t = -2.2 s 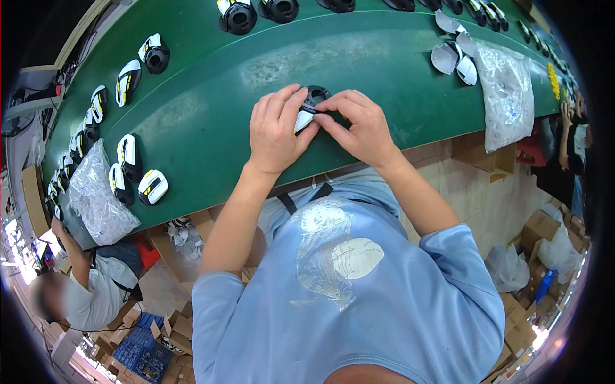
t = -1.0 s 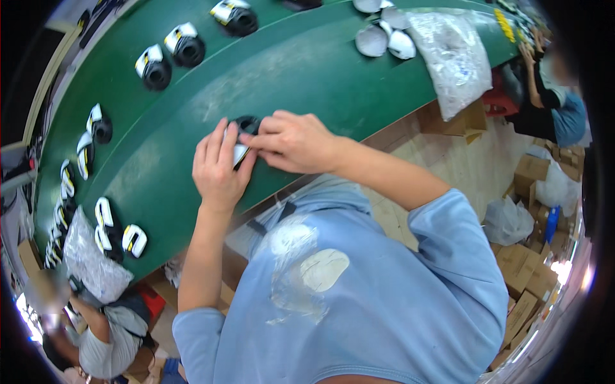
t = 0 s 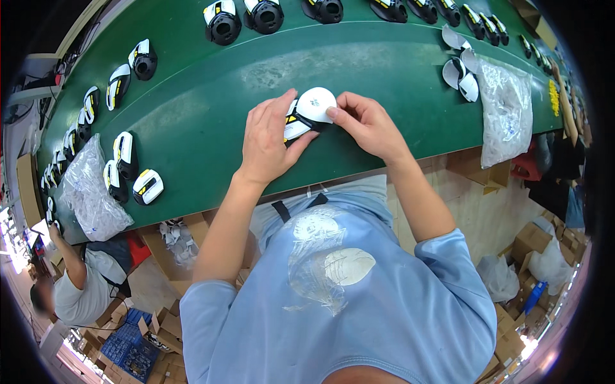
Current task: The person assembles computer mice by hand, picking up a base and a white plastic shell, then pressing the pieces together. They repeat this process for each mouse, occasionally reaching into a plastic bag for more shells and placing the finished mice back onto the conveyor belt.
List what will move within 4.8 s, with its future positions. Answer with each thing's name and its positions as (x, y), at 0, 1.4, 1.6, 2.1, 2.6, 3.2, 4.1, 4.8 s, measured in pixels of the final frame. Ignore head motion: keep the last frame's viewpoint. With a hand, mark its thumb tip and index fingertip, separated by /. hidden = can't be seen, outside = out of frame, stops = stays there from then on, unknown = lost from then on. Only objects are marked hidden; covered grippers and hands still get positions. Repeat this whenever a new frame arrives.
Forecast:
black and white computer mouse: (302, 117) (285, 125) (287, 134) (266, 131) (186, 71) (122, 78) stops
black and white computer mouse: (263, 13) (263, 13) (263, 13) (263, 13) (263, 13) (230, 52) (282, 96) (312, 112)
white plastic mouse shell: (316, 104) (306, 112) (322, 115) (291, 128) (195, 60) hidden hidden hidden
left hand: (310, 132)/(296, 92) (316, 125)/(305, 95) (328, 128)/(314, 100) (311, 133)/(299, 103) (206, 66)/(184, 58) (249, 68)/(235, 66) (275, 117)/(281, 81) (317, 131)/(313, 94)
right hand: (326, 110)/(333, 117) (324, 119)/(313, 98) (357, 88)/(363, 86) (303, 94)/(303, 108) (418, 96)/(407, 129) (506, 103)/(507, 103) (501, 91)/(502, 85) (336, 110)/(335, 104)

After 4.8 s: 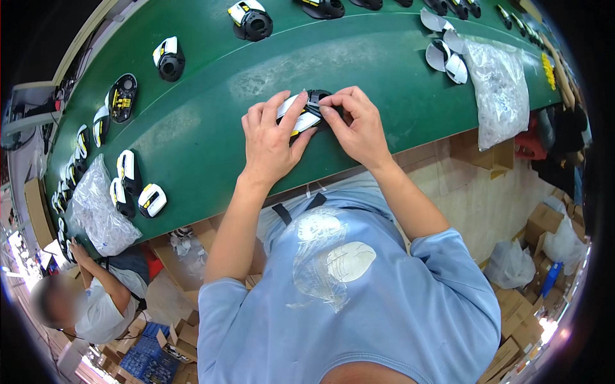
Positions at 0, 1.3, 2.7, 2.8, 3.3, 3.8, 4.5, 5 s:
white plastic mouse shell: (436, 57) (407, 59) (326, 106) (317, 115) (323, 117) (320, 115) (317, 112) (315, 115)
right hand: (325, 108)/(324, 102) (411, 59)/(411, 46) (330, 126)/(306, 93) (326, 131)/(301, 100) (327, 134)/(309, 106) (333, 128)/(318, 104) (315, 107)/(318, 98) (393, 103)/(379, 127)

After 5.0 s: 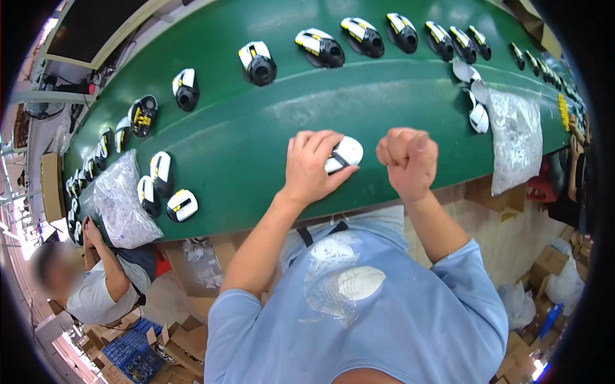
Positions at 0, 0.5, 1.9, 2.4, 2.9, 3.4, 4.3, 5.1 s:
black and white computer mouse: (336, 156) (214, 63) stops
black and white computer mouse: (320, 48) (311, 49) (334, 144) (335, 145) (340, 141) (339, 143) (331, 142) (329, 141)
white plastic mouse shell: (350, 151) (206, 58) stops
left hand: (350, 167)/(341, 138) (311, 64)/(316, 51) (321, 154)/(322, 119) (326, 157)/(338, 137) (326, 157)/(335, 134) (320, 154)/(324, 135) (327, 156)/(322, 126) (345, 157)/(335, 120)
right hand: (425, 154)/(408, 172) (431, 141)/(431, 149) (481, 116)/(478, 107) (347, 131)/(342, 126) (342, 147)/(335, 129) (427, 84)/(433, 75) (356, 139)/(354, 119) (352, 150)/(343, 130)

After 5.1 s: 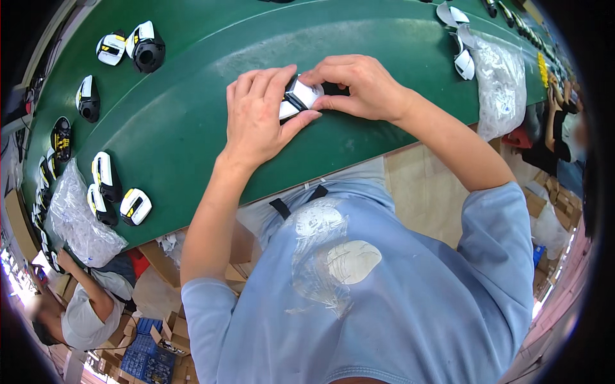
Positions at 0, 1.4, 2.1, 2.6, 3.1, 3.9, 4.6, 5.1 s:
black and white computer mouse: (294, 98) (295, 100) (288, 97) (290, 96) (281, 93) (137, 30) stops
black and white computer mouse: outside outside outside outside outside outside (288, 94) (308, 101)
white plastic mouse shell: (308, 92) (301, 91) (294, 83) (301, 89) hidden hidden hidden hidden
left hand: (312, 112)/(295, 70) (302, 108)/(292, 79) (294, 106)/(278, 71) (307, 106)/(279, 70) (303, 107)/(273, 75) (185, 20)/outside (276, 112)/(269, 74) (309, 112)/(303, 75)
right hand: (319, 103)/(306, 81) (335, 69)/(324, 68) (295, 105)/(280, 89) (336, 6)/(317, 54) (310, 17)/(315, 65) (502, 77)/(500, 74) (505, 81)/(501, 71) (322, 98)/(323, 89)

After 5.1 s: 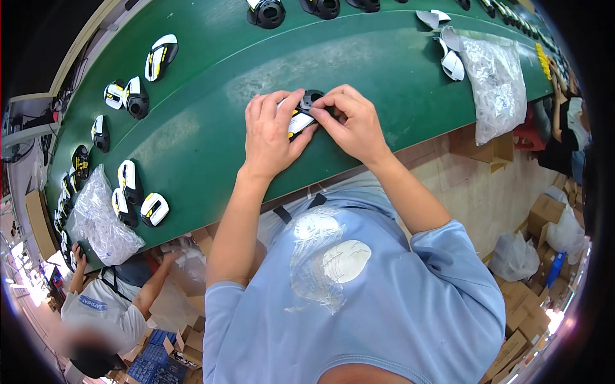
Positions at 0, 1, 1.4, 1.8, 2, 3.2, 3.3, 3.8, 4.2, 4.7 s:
black and white computer mouse: (303, 113) (300, 118) (305, 112) (303, 115) (306, 114) (171, 57) (155, 59) stops
black and white computer mouse: (266, 12) (266, 12) (266, 12) (266, 12) (266, 12) (266, 12) (266, 12) (194, 36) (260, 83) (294, 106)
white plastic mouse shell: (428, 19) (418, 13) (320, 108) (320, 110) (320, 110) (187, 39) (184, 40) (170, 43) (160, 45) (160, 45)
small clear plastic insert: hidden hidden hidden hidden hidden hidden hidden hidden (493, 72) (491, 56)
left hand: (309, 125)/(299, 92) (303, 130)/(293, 99) (309, 129)/(300, 90) (313, 132)/(303, 92) (318, 130)/(308, 90) (206, 53)/(208, 23) (201, 49)/(226, 14) (183, 55)/(174, 37) (246, 108)/(233, 77) (289, 122)/(274, 89)
right hand: (317, 111)/(317, 102) (413, 19)/(413, 10) (322, 95)/(313, 85) (329, 117)/(324, 103) (332, 118)/(324, 105) (422, 74)/(416, 89) (443, 56)/(438, 63) (478, 76)/(480, 73) (491, 72)/(492, 71) (491, 56)/(493, 55)

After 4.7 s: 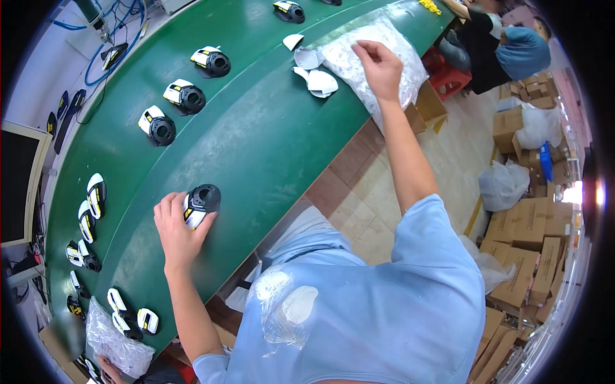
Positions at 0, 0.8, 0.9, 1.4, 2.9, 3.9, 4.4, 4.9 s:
black and white computer mouse: (200, 205) (213, 212) (213, 212) (212, 211) (219, 212) (219, 203) stops
white plastic mouse shell: (293, 41) (293, 41) (293, 41) (293, 41) (294, 44) (230, 187) stops
small clear plastic insert: (355, 44) (205, 194) (202, 191) (213, 195) hidden hidden hidden hidden
left hand: (209, 214)/(185, 194) (205, 200)/(197, 192) (202, 200)/(195, 194) (222, 220)/(204, 199) (230, 219)/(210, 198) (229, 212)/(201, 187) (230, 210)/(200, 185) (235, 211)/(205, 184)
right hand: (354, 45)/(356, 42) (202, 185)/(198, 178) (203, 182)/(198, 172) (226, 199)/(220, 194) (295, 37)/(298, 33) (240, 202)/(212, 186) (239, 207)/(209, 185) (238, 196)/(222, 186)

